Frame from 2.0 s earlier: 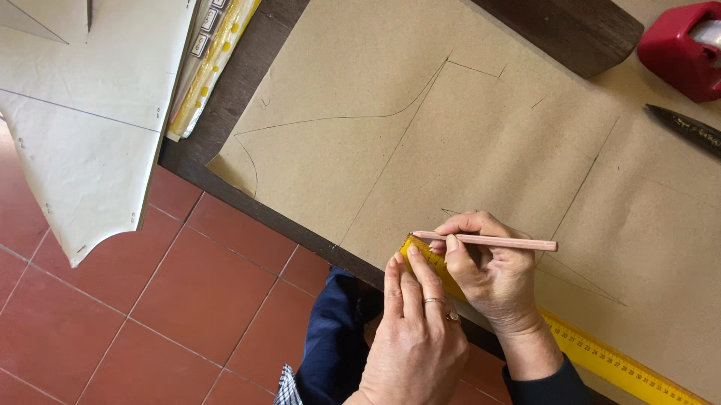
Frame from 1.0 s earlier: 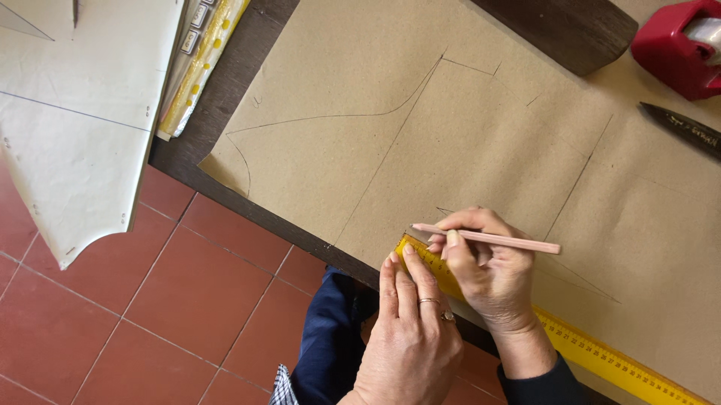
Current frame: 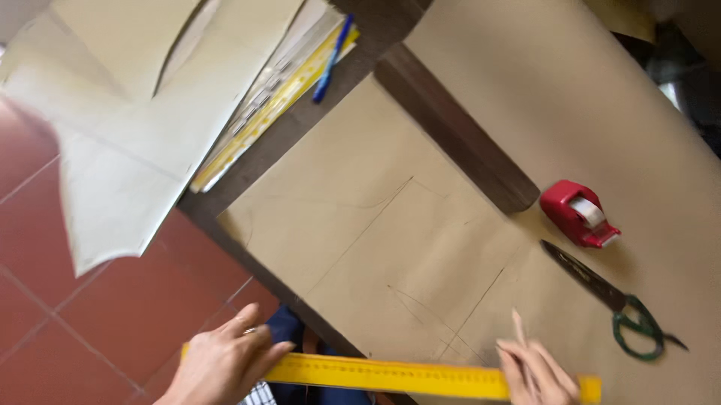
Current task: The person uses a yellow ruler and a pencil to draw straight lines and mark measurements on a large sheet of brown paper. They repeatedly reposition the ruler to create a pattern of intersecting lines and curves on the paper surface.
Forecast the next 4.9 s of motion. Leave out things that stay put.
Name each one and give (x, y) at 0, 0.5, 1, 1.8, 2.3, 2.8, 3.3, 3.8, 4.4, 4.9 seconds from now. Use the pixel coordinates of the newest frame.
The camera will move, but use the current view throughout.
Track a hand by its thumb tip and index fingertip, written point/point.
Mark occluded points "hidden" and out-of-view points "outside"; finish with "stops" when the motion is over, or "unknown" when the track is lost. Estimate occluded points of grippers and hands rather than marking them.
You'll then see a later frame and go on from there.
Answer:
yellow ruler: (389, 377) (345, 334) (349, 333) (350, 332) (359, 328) (358, 326) (356, 323) (357, 324) (346, 333) (347, 327)
pale pink pencil: (524, 354) (466, 233) (477, 229) (476, 228) (480, 227) (479, 224) stops
left hand: (294, 350)/(266, 351) (342, 353)/(331, 318) (355, 345)/(342, 311) (354, 342)/(351, 324) (359, 340)/(354, 320) (360, 337)/(354, 317) (359, 335)/(350, 311) (358, 336)/(350, 311) (361, 337)/(355, 316) (436, 290)/(425, 269)
right hand: (504, 356)/(500, 346) (436, 240)/(440, 219) (444, 240)/(453, 212) (443, 238)/(453, 215) (447, 233)/(457, 215) stops

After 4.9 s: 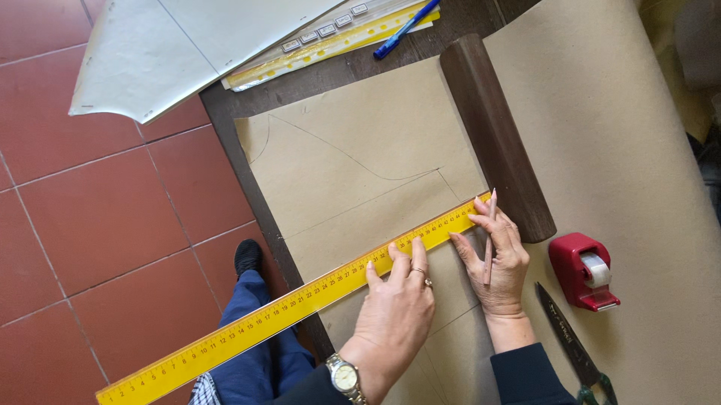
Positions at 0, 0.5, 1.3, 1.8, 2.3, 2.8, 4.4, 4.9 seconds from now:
yellow ruler: (318, 295) (320, 295) (324, 297) (329, 295) (330, 295) (286, 205) (311, 129) (307, 121)
pale pink pencil: (490, 236) (519, 206) (503, 190) (421, 217) (461, 260) (406, 247) hidden hidden
left hand: (422, 292)/(417, 269) (426, 288)/(428, 252) (430, 285)/(431, 245) (429, 296)/(430, 281) (284, 363)/(270, 291) (170, 195)/(157, 116) (228, 71)/(218, 16) (228, 72)/(215, 11)
right hand: (454, 234)/(471, 217) (497, 197)/(481, 196) (476, 192)/(468, 205) (392, 229)/(387, 240) (431, 268)/(425, 232) (370, 264)/(377, 218) unknown

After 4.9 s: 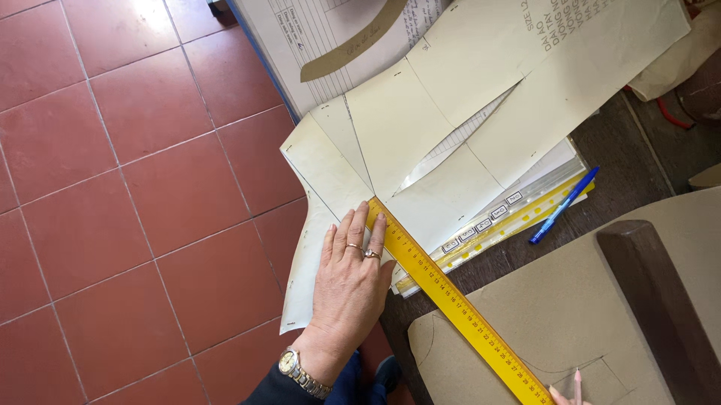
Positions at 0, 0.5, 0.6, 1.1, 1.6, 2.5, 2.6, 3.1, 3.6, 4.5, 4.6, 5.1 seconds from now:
yellow ruler: (479, 335) (477, 333) (475, 331) (482, 338) (343, 295) outside outside outside outside outside outside outside
pale pink pencil: hidden (576, 402) (577, 404) outside outside outside outside outside outside outside stops
left hand: (389, 262)/(383, 217) (397, 259)/(382, 215) (403, 261)/(380, 213) (405, 260)/(379, 212) (408, 364)/(378, 324) outside outside outside outside outside stops

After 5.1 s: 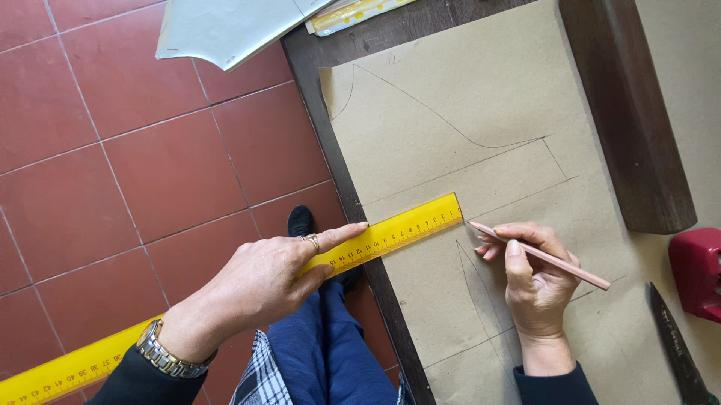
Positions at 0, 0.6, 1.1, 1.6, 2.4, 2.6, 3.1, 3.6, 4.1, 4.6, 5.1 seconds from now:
yellow ruler: (216, 308) (222, 304) (240, 305) (250, 305) (222, 244) (287, 197) (362, 213) (377, 254) (407, 244) (402, 247) (402, 247)
pale pink pencil: (539, 254) (540, 253) (540, 255) (542, 257) (556, 261) (498, 300) (520, 335) (547, 298) (600, 280) (612, 279) (613, 276)
left hand: (330, 266)/(364, 222) (328, 268)/(362, 222) (332, 271)/(364, 224) (337, 273)/(363, 227) (145, 176)/(145, 147) (203, 152)/(169, 122) (366, 207)/(287, 145) (429, 282)/(440, 245) (457, 255)/(467, 245) (452, 252)/(473, 249) (448, 254)/(473, 247)
right hand: (509, 241)/(497, 234) (509, 240)/(496, 236) (511, 241)/(498, 237) (511, 241)/(499, 238) (529, 246)/(503, 231) (481, 319)/(474, 279) (490, 323)/(502, 289) (509, 300)/(528, 264) (553, 268)/(582, 243) (568, 262)/(602, 240) (572, 261)/(602, 240)

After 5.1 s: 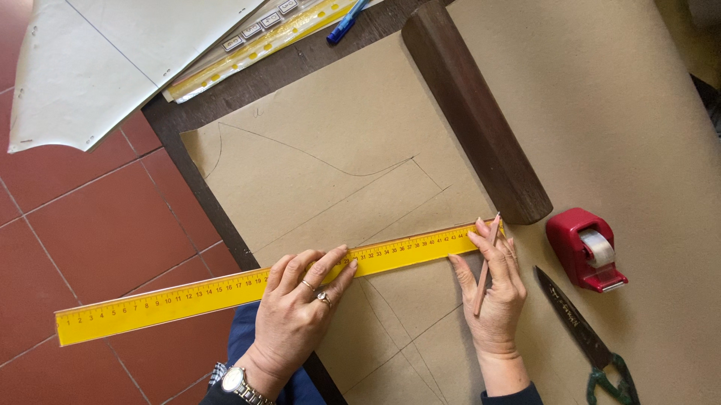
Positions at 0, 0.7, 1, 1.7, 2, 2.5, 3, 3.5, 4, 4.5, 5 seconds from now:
pale pink pencil: (486, 264) (486, 264) (486, 264) (486, 265) (487, 263) (488, 263) (498, 250) (407, 223) (434, 207) (520, 212) (531, 335)
left hand: (337, 276)/(356, 265) (334, 273)/(356, 263) (333, 275)/(356, 264) (334, 275)/(355, 263) (336, 274)/(355, 263) (360, 310)/(360, 297) (414, 306)/(425, 255) (409, 299)/(404, 275) (411, 304)/(415, 263) (405, 298)/(417, 267) (271, 319)/(268, 275)
right hand: (454, 257)/(471, 234) (454, 256)/(471, 235) (453, 256)/(471, 234) (453, 256)/(471, 235) (454, 255)/(471, 234) (455, 254)/(472, 235) (483, 252)/(482, 223) (376, 234)/(371, 238) (404, 219)/(404, 230) (492, 209)/(486, 221) (505, 325)/(499, 300)

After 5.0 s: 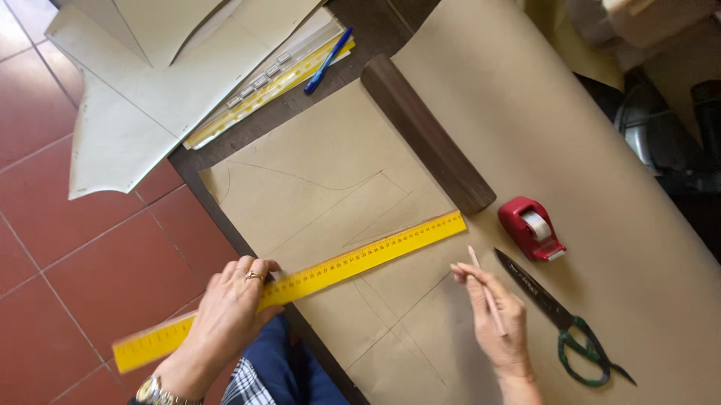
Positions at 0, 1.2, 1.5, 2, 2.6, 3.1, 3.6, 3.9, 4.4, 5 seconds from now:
yellow ruler: (304, 283) (363, 314) (459, 311) (466, 308) (471, 303) (479, 309) (485, 297) (486, 296) (482, 288) (482, 287)
pale pink pencil: (487, 291) (444, 358) (508, 368) (424, 262) (431, 257) (443, 275) (445, 266) stops
left hand: (281, 311)/(275, 274) (303, 308)/(297, 273) (368, 273)/(374, 230) (374, 220)/(386, 196) (381, 209)/(401, 198) (381, 226)/(407, 210) (384, 224)/(404, 209) (384, 220)/(406, 210) stops
right hand: (467, 287)/(460, 268) (413, 357)/(426, 327) (475, 361)/(497, 340) (398, 258)/(416, 234) (411, 242)/(427, 233) (421, 260)/(438, 252) (422, 253)/(441, 242) stops

